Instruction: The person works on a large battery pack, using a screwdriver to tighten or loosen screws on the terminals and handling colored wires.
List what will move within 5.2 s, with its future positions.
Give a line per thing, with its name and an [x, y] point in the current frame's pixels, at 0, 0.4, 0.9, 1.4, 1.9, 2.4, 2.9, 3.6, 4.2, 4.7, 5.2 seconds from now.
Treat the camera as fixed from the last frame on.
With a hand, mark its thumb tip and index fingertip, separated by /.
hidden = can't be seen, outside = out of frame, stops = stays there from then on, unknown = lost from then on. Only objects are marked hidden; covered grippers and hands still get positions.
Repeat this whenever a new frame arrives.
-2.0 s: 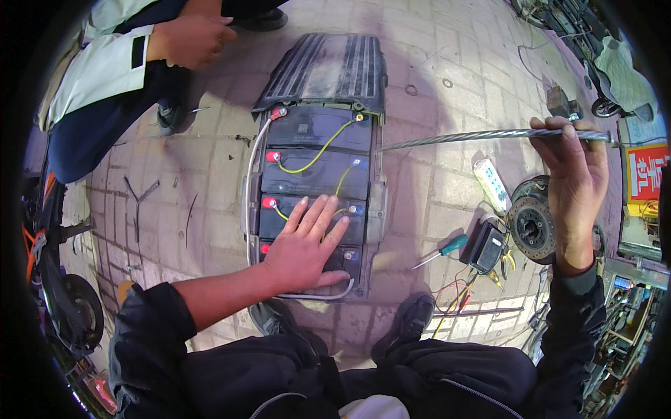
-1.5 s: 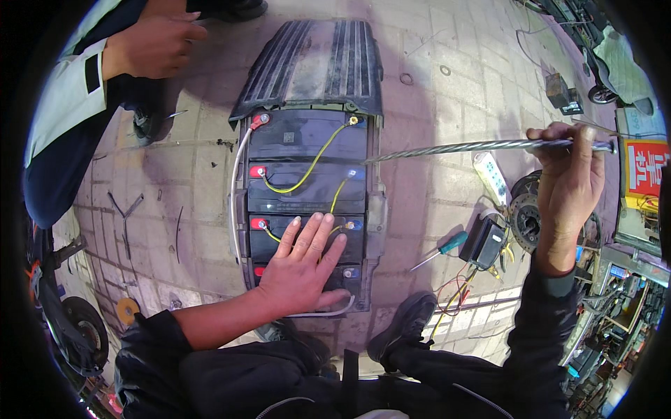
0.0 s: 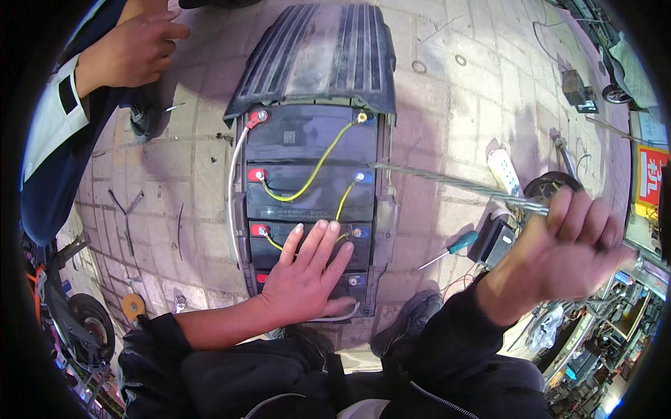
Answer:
twisted metal pry rod: [488, 191] [494, 185] [473, 149] [448, 200] [426, 179] [297, 122] [330, 176] [344, 169] [354, 167] [361, 160] [442, 226]
right hand: [638, 247]/[602, 235] [636, 218]/[603, 210] [640, 145]/[606, 138] [641, 297]/[603, 277] unknown

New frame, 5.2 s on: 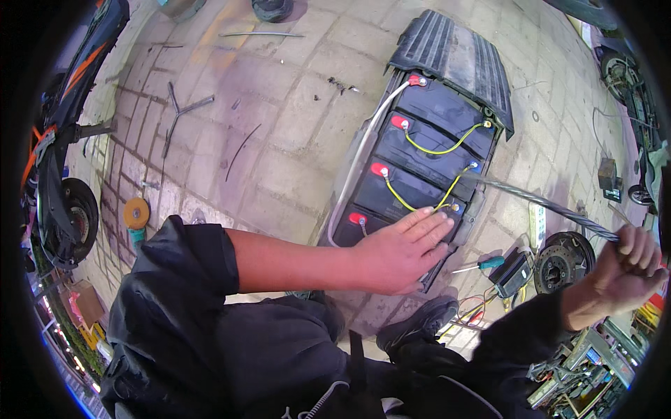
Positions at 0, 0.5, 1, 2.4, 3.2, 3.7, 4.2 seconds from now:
twisted metal pry rod: [550, 205] [486, 280] [448, 261] stops
green-handled screwdriver: [483, 265] [483, 265] [477, 263] [449, 243] [368, 273] [326, 286] [282, 319]
left hand: [415, 284]/[442, 244] [387, 297]/[406, 272] [343, 221]/[350, 211] [361, 227]/[366, 215] [360, 229]/[365, 217] [332, 256]/[338, 245] [323, 276]/[327, 265]

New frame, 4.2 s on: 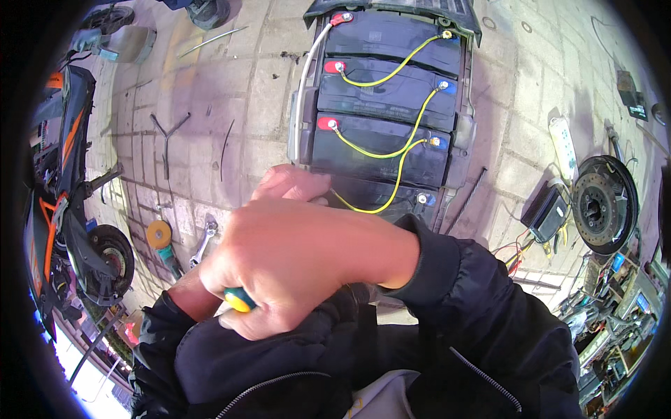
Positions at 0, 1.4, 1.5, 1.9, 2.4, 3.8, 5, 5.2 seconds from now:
green-handled screwdriver: [239, 299] [250, 199] [246, 194] [261, 189] [425, 49] [318, 72] [299, 73] [267, 107]
left hand: [294, 251]/[296, 238] [310, 190]/[314, 175] [309, 187]/[311, 171] [314, 189]/[318, 170] [326, 188]/[324, 176] [321, 194]/[320, 182] [271, 159]/[269, 153] [264, 141]/[260, 131]
right hand: [235, 320]/[247, 290] [296, 206]/[297, 196] [294, 203]/[296, 193] [304, 199]/[299, 191] [366, 106]/[366, 89] [307, 126]/[309, 97] [201, 106]/[231, 112] [197, 163]/[222, 159]

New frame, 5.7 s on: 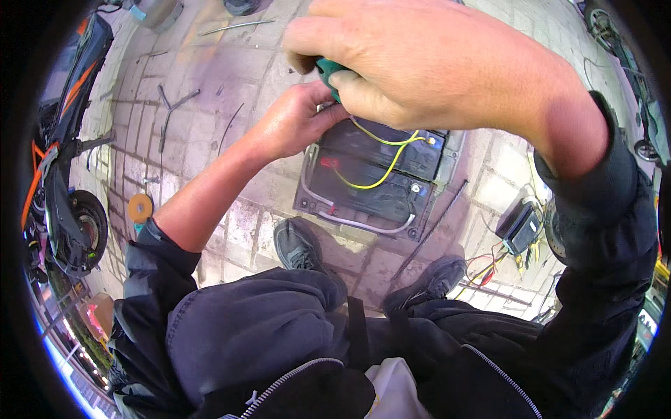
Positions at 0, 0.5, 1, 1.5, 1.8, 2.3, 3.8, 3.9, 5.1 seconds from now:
green-handled screwdriver: [331, 75] [342, 69] [341, 70] [360, 62] [379, 59] [501, 98] [458, 123] [458, 125] [489, 142]
yellow jumper wire: [379, 183] [379, 183] [379, 183] [379, 183] [379, 183] [379, 183] [390, 170] [396, 173] [432, 213]
left hand: [348, 111]/[349, 97] [344, 106]/[343, 97] [346, 108]/[340, 95] [355, 106]/[353, 91] [353, 112]/[349, 96] [345, 117]/[339, 106] [394, 206]/[394, 217] [395, 203]/[395, 215] [442, 148]/[445, 133]
right hand: [333, 86]/[350, 63] [339, 86]/[349, 64] [339, 85]/[346, 65] [371, 98]/[375, 66] [379, 76]/[373, 47] [500, 106]/[499, 74] [505, 147]/[502, 170] [492, 167]/[494, 179] [492, 139]/[489, 116]

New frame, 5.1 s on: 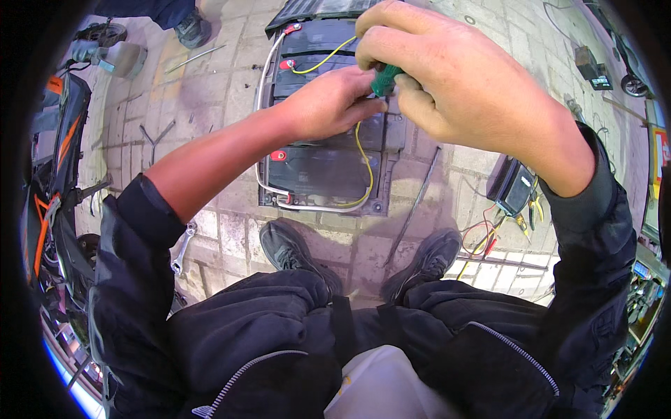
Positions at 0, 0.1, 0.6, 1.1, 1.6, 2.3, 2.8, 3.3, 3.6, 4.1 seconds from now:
green-handled screwdriver: [385, 80] [389, 71] [387, 73] [397, 83] [470, 32] [417, 26] [413, 21] [399, 20] [409, 11] [396, 10]
yellow jumper wire: [370, 176] [370, 177] [370, 175] [368, 172] [339, 178] [228, 180] stops
yellow jumper wire: [330, 111] [330, 111] [330, 111] [330, 111] [330, 111] [330, 111] [330, 111] [330, 111] [352, 120] [365, 131]
left hand: [379, 113]/[380, 98] [383, 110]/[381, 96] [385, 112]/[376, 93] [371, 118]/[361, 108] [323, 102]/[309, 96] [241, 147]/[242, 140] [243, 127]/[242, 117] [408, 59]/[410, 43] [423, 46]/[418, 34] [395, 58]/[392, 55]
right hand: [387, 76]/[371, 54] [390, 83]/[370, 58] [379, 85]/[364, 56] [420, 87]/[388, 63] [497, 37]/[481, 5] [439, 24]/[427, 0] [427, 23]/[420, 3] outside outside/[390, 8] outside

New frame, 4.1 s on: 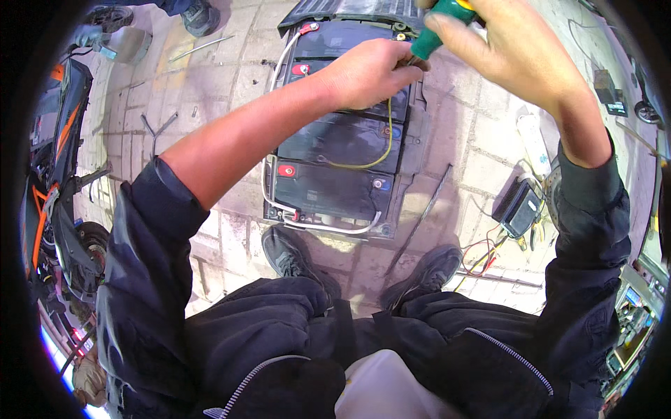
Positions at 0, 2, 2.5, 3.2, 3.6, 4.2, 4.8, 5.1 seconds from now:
green-handled screwdriver: [436, 31] hidden hidden [519, 54] [458, 12] [311, 19] [269, 26] [266, 27]
yellow jumper wire: [382, 158] [410, 147] [374, 171] [228, 188] [246, 187] [236, 192] stops
left hand: [421, 76]/[417, 70] [426, 88]/[427, 84] [417, 95]/[411, 89] [248, 155]/[247, 150] [263, 150]/[263, 141] [310, 69]/[314, 58] [312, 66]/[312, 61] [313, 68]/[312, 65]

